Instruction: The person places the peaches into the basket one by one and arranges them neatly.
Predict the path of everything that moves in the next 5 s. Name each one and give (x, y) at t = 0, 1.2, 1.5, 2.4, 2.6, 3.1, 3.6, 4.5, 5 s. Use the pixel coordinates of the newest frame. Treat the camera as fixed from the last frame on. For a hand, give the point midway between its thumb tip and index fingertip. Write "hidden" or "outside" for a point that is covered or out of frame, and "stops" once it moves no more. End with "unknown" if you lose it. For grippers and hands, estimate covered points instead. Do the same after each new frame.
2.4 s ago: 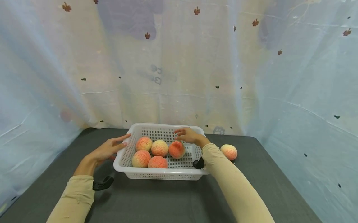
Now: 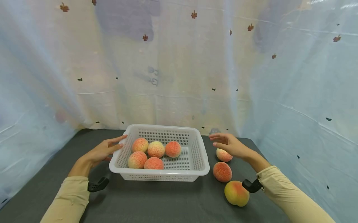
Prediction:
large yellow peach: (237, 193) (237, 193) (237, 193) (236, 195) (237, 195) (235, 180) (216, 158) (178, 155) (175, 167)
right hand: (208, 140) (233, 170) (238, 181) (237, 189) (237, 189) (236, 174) (217, 154) (175, 151) (172, 166)

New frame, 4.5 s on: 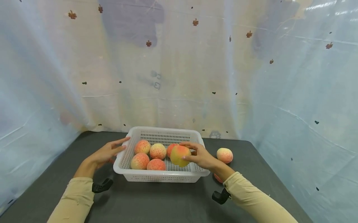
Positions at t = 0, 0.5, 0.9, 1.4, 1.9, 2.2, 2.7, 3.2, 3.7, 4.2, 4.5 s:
large yellow peach: (181, 155) (178, 167) stops
cream and pink peach: (224, 155) (224, 155) (224, 155) (224, 155) (224, 155) (224, 155) (224, 155) (224, 155) (226, 153) (227, 150) (229, 144)
right hand: (177, 152) (174, 166) (172, 166) (173, 166) (171, 165) (173, 160) (198, 138) (219, 141) (223, 153) (225, 149) (227, 142)

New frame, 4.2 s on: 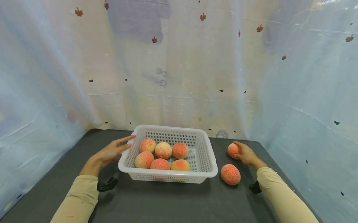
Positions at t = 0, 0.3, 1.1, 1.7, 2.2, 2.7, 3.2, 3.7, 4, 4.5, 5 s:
cream and pink peach: (235, 151) (237, 144) (208, 130) (195, 141) (193, 145) (194, 148) (195, 152) (194, 157) stops
right hand: (233, 150) (235, 142) (208, 127) (193, 139) (191, 142) (191, 146) (192, 150) (191, 155) (190, 155) (191, 156) (195, 150)

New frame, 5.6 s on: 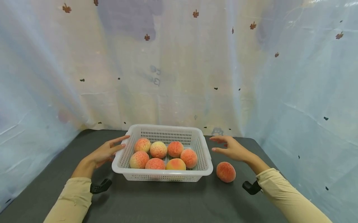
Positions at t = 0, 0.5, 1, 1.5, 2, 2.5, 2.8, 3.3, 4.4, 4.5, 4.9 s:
red speckled peach: (226, 172) (226, 172) (226, 172) (226, 170) (224, 166) (220, 146) (212, 138) (198, 134) (193, 136) stops
right hand: (209, 145) (222, 160) (222, 170) (222, 170) (220, 166) (218, 146) (209, 137) (196, 134) (191, 136) stops

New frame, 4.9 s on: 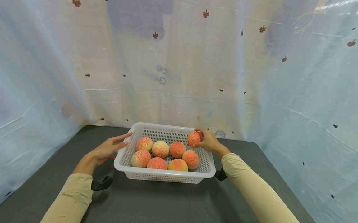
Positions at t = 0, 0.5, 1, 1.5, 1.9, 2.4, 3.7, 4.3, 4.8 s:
right hand: (192, 138) (191, 138) (192, 137) (194, 135) (197, 133) (204, 130) (212, 130) (209, 133) (209, 133)

